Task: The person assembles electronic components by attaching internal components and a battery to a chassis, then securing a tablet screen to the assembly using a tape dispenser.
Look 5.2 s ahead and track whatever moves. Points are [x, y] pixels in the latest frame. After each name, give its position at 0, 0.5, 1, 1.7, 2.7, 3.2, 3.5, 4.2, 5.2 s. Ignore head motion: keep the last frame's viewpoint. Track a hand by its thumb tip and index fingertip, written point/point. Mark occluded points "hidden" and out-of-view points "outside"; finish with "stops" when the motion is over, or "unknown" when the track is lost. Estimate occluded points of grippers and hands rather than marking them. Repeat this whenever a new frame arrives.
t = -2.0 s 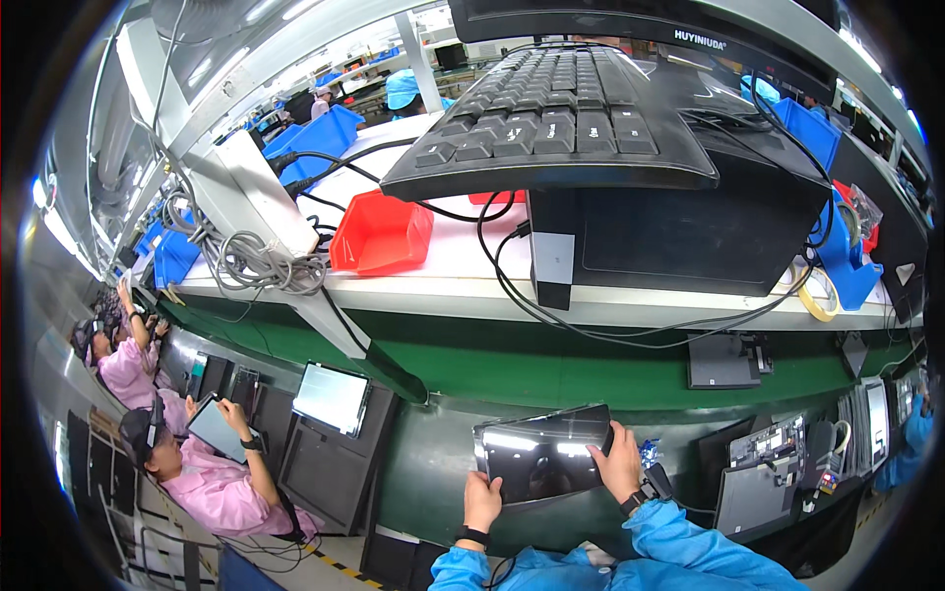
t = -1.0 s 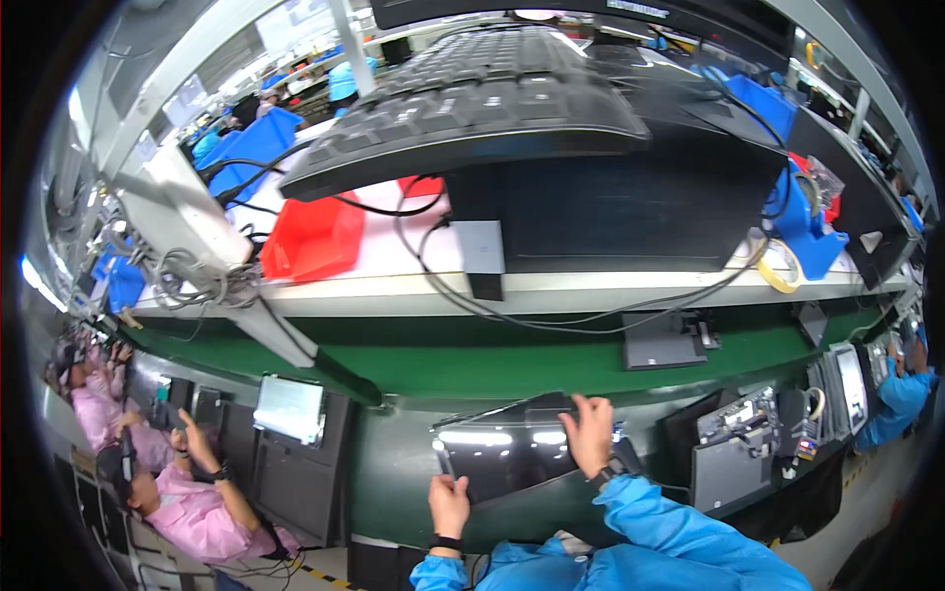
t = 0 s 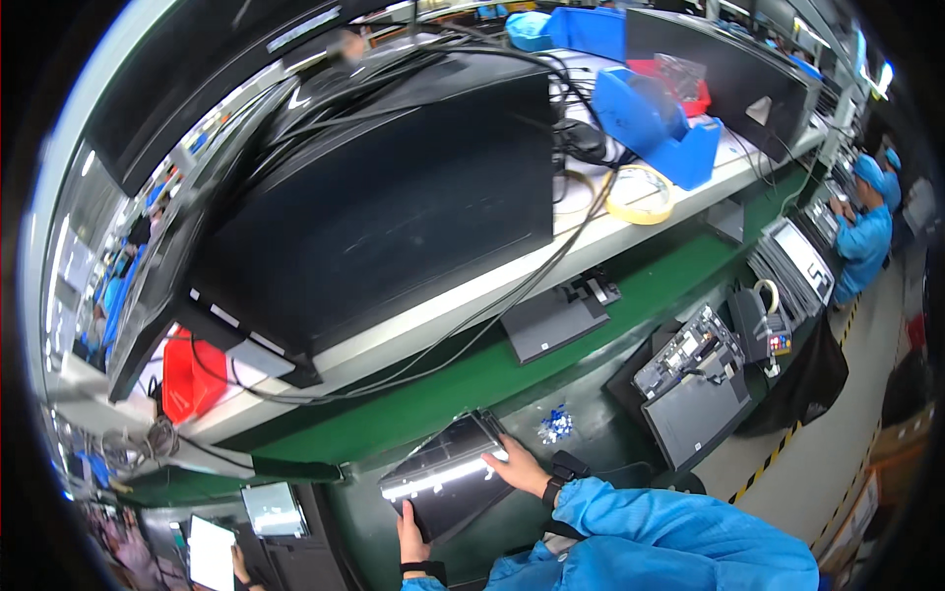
tablet screen assembly: [446, 479] [445, 481] [423, 501] [422, 498] [422, 498] hidden hidden hidden hidden
tablet screen assembly: [554, 321] [554, 321] [554, 321] [537, 331] [460, 520] [441, 536] [442, 545] [434, 561] [448, 555]
left hand: [403, 503]/[410, 498] [397, 504]/[414, 499] [367, 510]/[373, 509] [358, 551]/[357, 544] [389, 511]/[411, 503] [443, 555]/[462, 554] [446, 561]/[450, 552] [408, 530]/[398, 523] [429, 522]/[422, 522]
right hand: [485, 457]/[503, 433] [486, 463]/[506, 432] [502, 406]/[518, 400] [540, 318]/[563, 317] [536, 452]/[536, 445] [512, 473]/[527, 455] [534, 488]/[553, 475] [510, 503]/[511, 500] [505, 505]/[510, 506]

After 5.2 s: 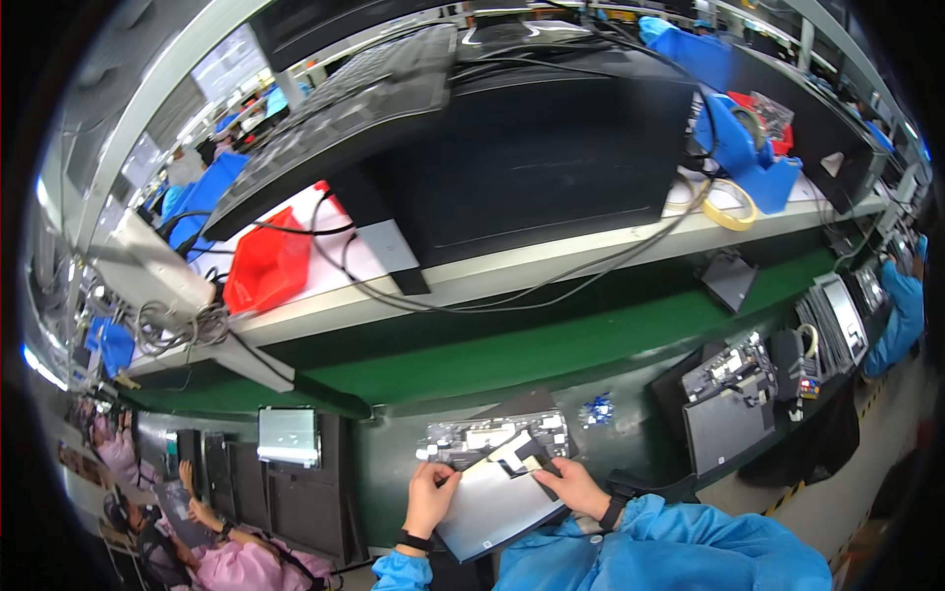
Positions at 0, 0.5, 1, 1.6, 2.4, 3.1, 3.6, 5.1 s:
tablet screen assembly: [495, 496] [484, 498] [472, 500] [467, 507] [466, 474] [509, 462] [508, 459] [492, 465]
left hand: [457, 475]/[450, 474] [523, 434]/[521, 427] [606, 410]/[603, 408] [596, 399]/[595, 396] [426, 420]/[449, 425] [421, 435]/[416, 446] [438, 473]/[434, 483] [438, 496]/[429, 494]
right hand: [536, 474]/[539, 476] [527, 475]/[531, 474] [511, 481]/[515, 478] [510, 480]/[513, 480] [473, 501]/[469, 519] [552, 451]/[570, 442] [550, 455]/[582, 448] [543, 448]/[556, 444]

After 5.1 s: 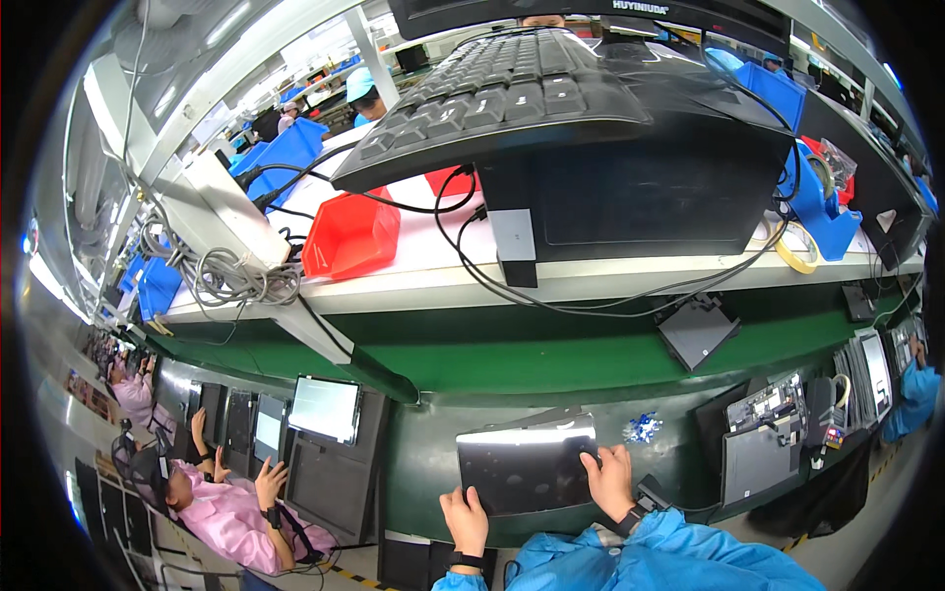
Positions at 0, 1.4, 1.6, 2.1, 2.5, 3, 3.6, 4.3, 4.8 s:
tablet screen assembly: [527, 468] [498, 456] [498, 456] [498, 456] [498, 456] hidden hidden hidden hidden
tablet screen assembly: [695, 331] [668, 336] [655, 330] [658, 365] [599, 476] [544, 493] [541, 491] [547, 496] [558, 492]
left hand: [472, 491]/[461, 488] [421, 529]/[419, 526] [407, 531]/[408, 527] [497, 478]/[503, 475] [522, 480]/[517, 464] [479, 485]/[466, 478] [468, 476]/[451, 473] [498, 452]/[494, 452] [512, 455]/[499, 453]
right hand: [586, 457]/[598, 455] [666, 342]/[669, 358] [641, 331]/[642, 338] [647, 372]/[641, 370] [588, 484]/[583, 471] [614, 480]/[620, 478] [592, 471]/[615, 468] [590, 470]/[585, 469] [590, 470]/[585, 471]

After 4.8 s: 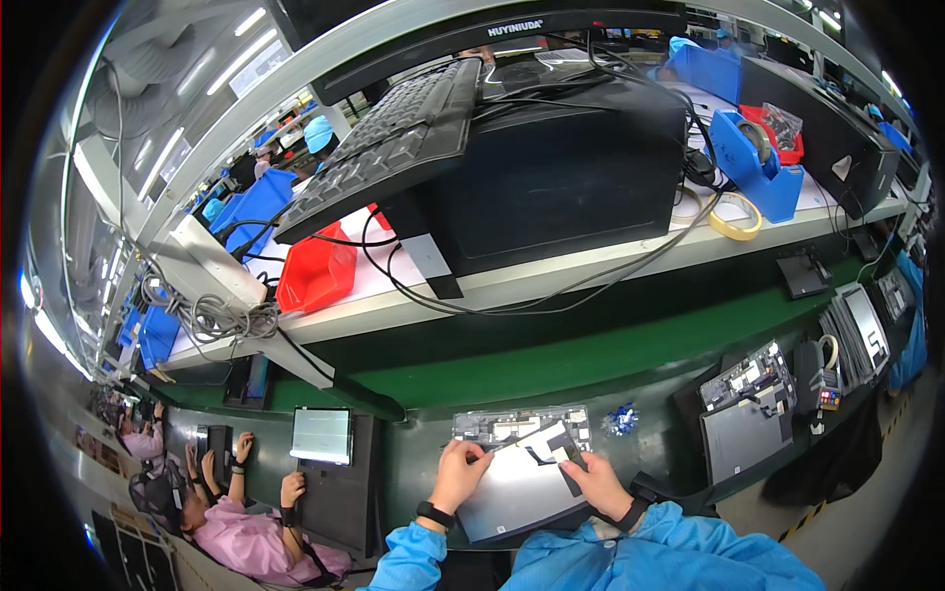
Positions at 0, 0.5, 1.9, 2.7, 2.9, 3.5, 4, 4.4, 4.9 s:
tablet screen assembly: [518, 482] [534, 473] [486, 486] [536, 447] [517, 451] [517, 457] [502, 466] [506, 466] [514, 462]
left hand: [490, 457]/[478, 456] [473, 449]/[471, 446] [358, 460]/[371, 461] [489, 401]/[479, 397] [445, 447]/[440, 455] [468, 438]/[456, 435] [457, 471]/[440, 472] [453, 477]/[469, 476] [449, 483]/[479, 481]
right hand: [566, 464]/[563, 465] [556, 467]/[560, 470] [530, 482]/[520, 493] [572, 437]/[588, 424] [566, 438]/[588, 431] [576, 432]/[596, 423] [562, 436]/[588, 423] [570, 451]/[564, 451] [577, 456]/[567, 454]

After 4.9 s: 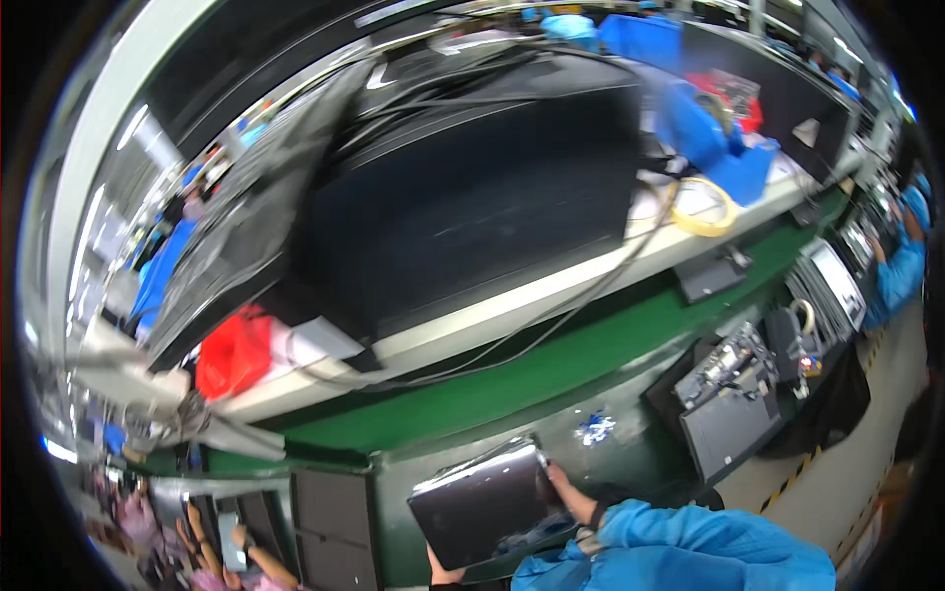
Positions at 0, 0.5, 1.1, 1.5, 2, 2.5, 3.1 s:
tablet screen assembly: [487, 505] [443, 467] [481, 469] stops
left hand: [428, 528]/[458, 519] [459, 525]/[473, 528] [615, 486]/[613, 483] [658, 449]/[649, 449] [668, 423]/[658, 428] [681, 420]/[673, 417] [585, 431]/[576, 432]
right hand: [552, 471]/[541, 468] [478, 450]/[486, 446] [766, 407]/[774, 408] [749, 406]/[751, 418] [739, 412]/[737, 418] [738, 416]/[736, 420] [746, 411]/[745, 412]

